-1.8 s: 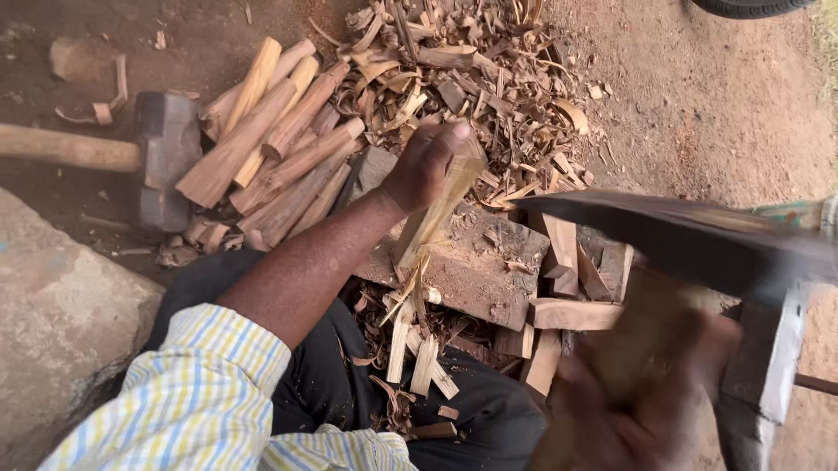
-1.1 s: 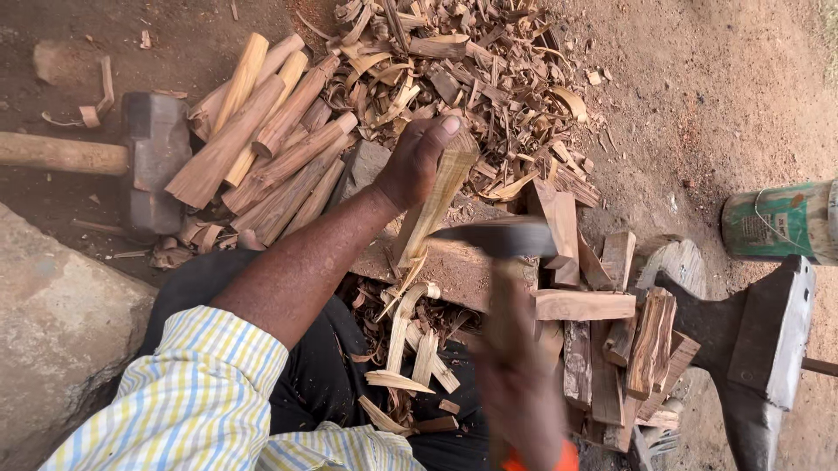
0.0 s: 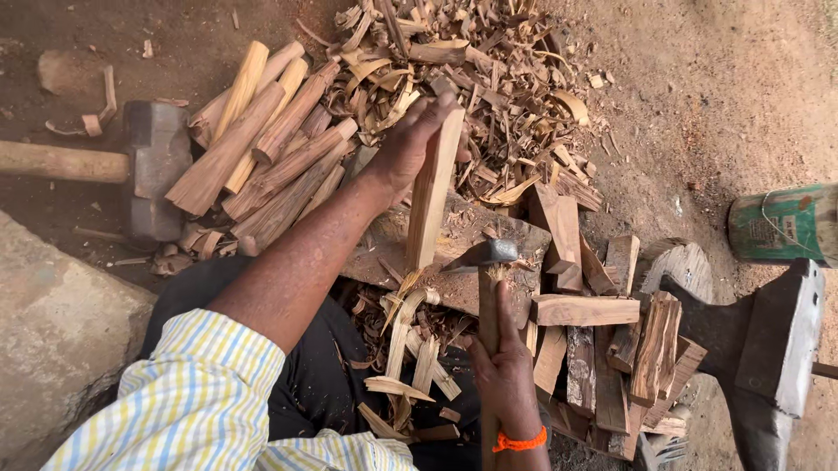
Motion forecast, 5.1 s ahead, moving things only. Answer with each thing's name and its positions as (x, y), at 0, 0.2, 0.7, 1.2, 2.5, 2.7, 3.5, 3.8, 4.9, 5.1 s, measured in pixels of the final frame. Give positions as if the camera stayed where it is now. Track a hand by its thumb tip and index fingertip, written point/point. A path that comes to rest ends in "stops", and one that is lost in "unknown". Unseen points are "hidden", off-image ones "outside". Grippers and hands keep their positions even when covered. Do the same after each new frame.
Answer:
wooden billet: (435, 187) (431, 193) (440, 193) (440, 202) (438, 219) (441, 222) (439, 210) (440, 207) (441, 197) (435, 196)
adze with wooden handle: (495, 290) (495, 290) (493, 289) (487, 286) (703, 299) (692, 314) (586, 274) (481, 265) (450, 283) (545, 280)
left hand: (449, 108)/(454, 119) (473, 130)/(451, 126) (472, 117)/(470, 115) (468, 146)/(482, 151) (469, 150)/(468, 179) (472, 154)/(462, 180) (462, 140)/(461, 173) (466, 144)/(463, 174) (457, 121)/(465, 153) (451, 116)/(461, 150)
right hand: (471, 343)/(503, 282) (468, 342)/(503, 283) (466, 340)/(505, 283) (476, 339)/(498, 281) (587, 368)/(701, 312) (544, 351)/(638, 299) (531, 356)/(589, 288) (482, 347)/(524, 272) (443, 346)/(473, 275) (497, 349)/(556, 284)

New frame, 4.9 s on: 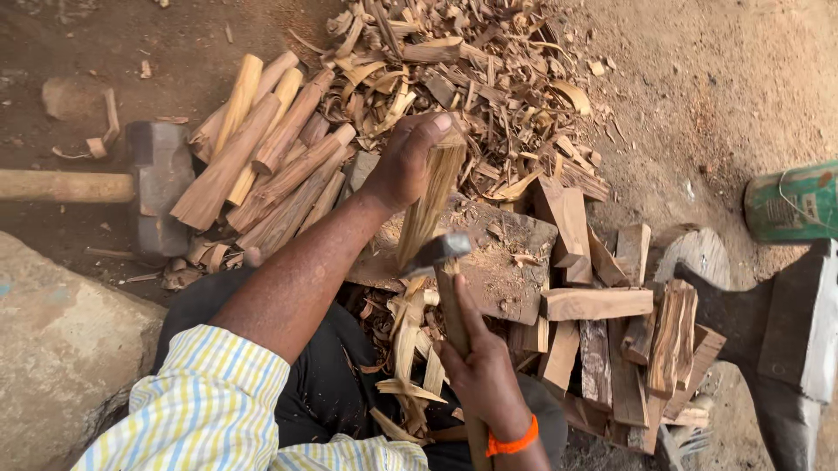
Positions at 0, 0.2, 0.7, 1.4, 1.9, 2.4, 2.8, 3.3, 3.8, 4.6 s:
adze with wooden handle: (449, 283) (540, 273) (463, 293) (565, 292) (597, 277) (661, 278) (772, 283) (734, 271) (582, 264) (469, 275)
left hand: (441, 122)/(454, 153) (435, 118)/(449, 150) (424, 113)/(448, 139) (427, 107)/(454, 144) (446, 134)/(441, 169) (447, 142)/(445, 167) (443, 141)/(440, 172) (436, 134)/(442, 170) (430, 126)/(435, 160) (436, 127)/(440, 163)
right hand: (447, 346)/(471, 274) (498, 346)/(550, 277) (453, 349)/(479, 283) (496, 352)/(549, 274) (522, 338)/(596, 262) (555, 359)/(666, 291) (570, 361)/(687, 295) (569, 356)/(650, 284) (522, 341)/(586, 263) (461, 338)/(495, 262)

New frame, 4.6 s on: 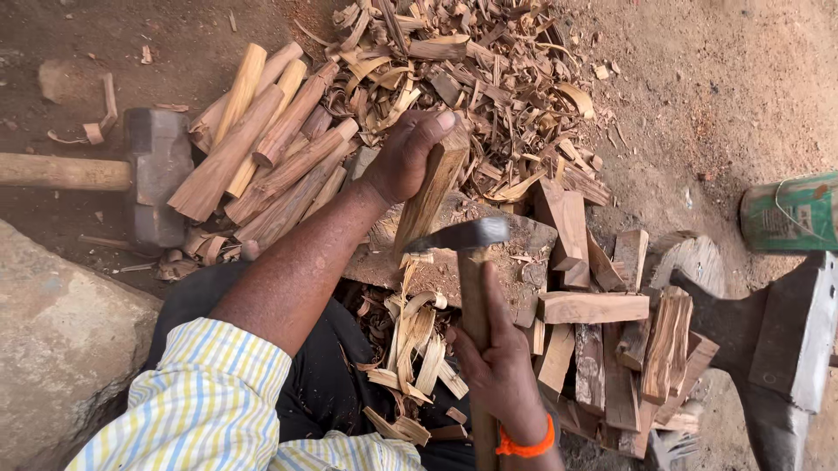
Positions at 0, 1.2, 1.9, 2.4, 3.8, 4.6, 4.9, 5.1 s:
wooden billet: (432, 194) (417, 182) (419, 175) (425, 185) (431, 200) stops
adze with wooden handle: (473, 272) (444, 282) (473, 282) (472, 286) (753, 289) (489, 263) (612, 279) (476, 270)
left hand: (445, 120)/(447, 157) (430, 89)/(443, 125) (460, 114)/(431, 86) (453, 115)/(459, 112) (456, 129)/(474, 165) (463, 145)/(469, 172) (456, 134)/(471, 162) (457, 131)/(473, 159)
right hand: (462, 335)/(499, 260) (438, 342)/(462, 275) (458, 335)/(489, 273) (455, 334)/(490, 272) (588, 354)/(682, 294) (472, 332)/(516, 255) (539, 345)/(627, 282) (461, 338)/(493, 260)

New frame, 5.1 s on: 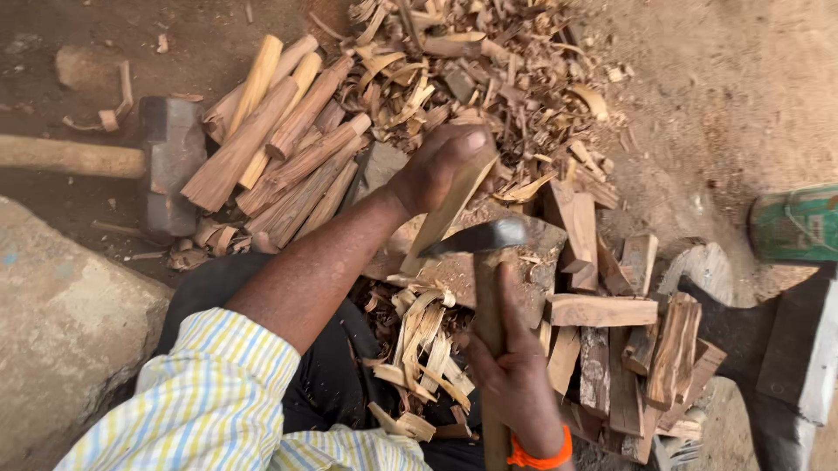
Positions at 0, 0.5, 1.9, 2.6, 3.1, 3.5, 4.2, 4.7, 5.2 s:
adze with wooden handle: (488, 275) (471, 285) (549, 281) (668, 310) (664, 304) (767, 320) (524, 276) (550, 279) (531, 287)
left hand: (474, 136)/(488, 164) (476, 137)/(487, 165) (480, 143)/(486, 153) (489, 159)/(489, 172) (487, 149)/(488, 162) (489, 153)/(489, 166) (488, 155)/(489, 165) (485, 151)/(487, 159) (490, 158)/(488, 166)
right hand: (472, 342)/(505, 265) (462, 344)/(492, 270) (515, 351)/(574, 281) (566, 359)/(692, 317) (554, 358)/(650, 302) (585, 375)/(696, 324) (507, 354)/(556, 289) (511, 348)/(570, 277) (492, 351)/(548, 281)

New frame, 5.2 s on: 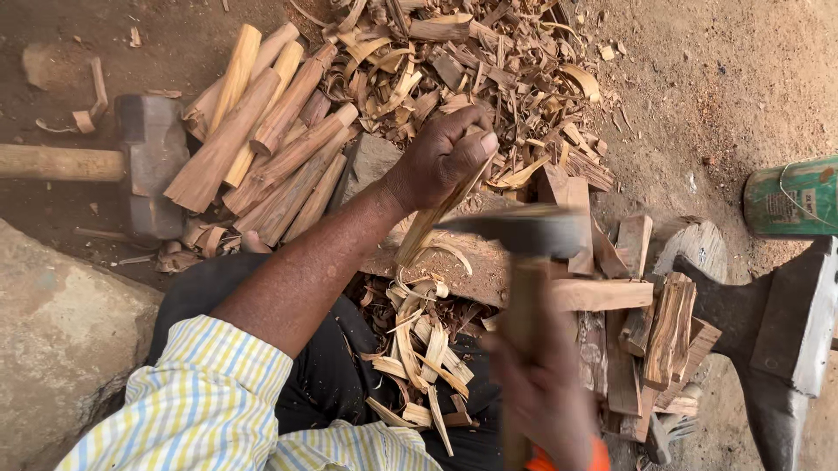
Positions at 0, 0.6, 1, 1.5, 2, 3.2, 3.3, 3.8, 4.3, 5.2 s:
wooden billet: (440, 209) (436, 198) (436, 198) (428, 186) (438, 193) (433, 177) (435, 189) (441, 199) (437, 199) (438, 191)
adze with wooden handle: (529, 277) (456, 282) (483, 288) (490, 291) (460, 291) (479, 262) (545, 264) (606, 266) (561, 255) (466, 271)
left hand: (486, 145)/(483, 153) (468, 128)/(477, 136) (470, 127)/(475, 140) (460, 108)/(468, 133) (476, 126)/(478, 124) (447, 96)/(470, 134) (461, 108)/(477, 143) (470, 134)/(485, 162) (464, 128)/(483, 160) (464, 114)/(480, 145)
right hand: (490, 341)/(545, 270) (447, 335)/(474, 266) (463, 344)/(496, 277) (470, 346)/(507, 278) (450, 344)/(481, 282) (463, 324)/(501, 244) (503, 329)/(559, 253) (546, 347)/(619, 274) (518, 330)/(585, 253) (469, 328)/(508, 256)

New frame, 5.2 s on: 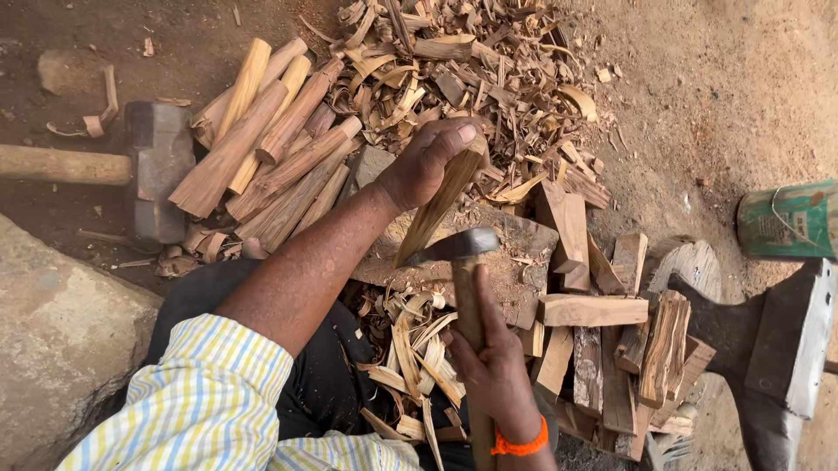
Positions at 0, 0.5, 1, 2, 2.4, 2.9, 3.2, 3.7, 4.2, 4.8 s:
adze with wooden handle: (466, 281) (439, 291) (469, 278) (622, 284) (540, 262) (521, 262) (627, 286) (616, 283) (559, 276) (454, 284)
left hand: (466, 130)/(481, 160) (460, 120)/(480, 145) (470, 133)/(472, 131) (469, 146)/(477, 170) (476, 151)/(484, 172) (470, 148)/(480, 171) (466, 145)/(476, 168) (460, 143)/(469, 164) (465, 140)/(475, 160) (462, 135)/(472, 158)
right hand: (468, 337)/(507, 267) (434, 342)/(455, 271) (455, 345)/(482, 273) (536, 345)/(627, 276) (505, 330)/(570, 256) (491, 329)/(547, 253) (549, 346)/(612, 293) (540, 344)/(631, 274) (510, 336)/(581, 271) (446, 335)/(474, 264)

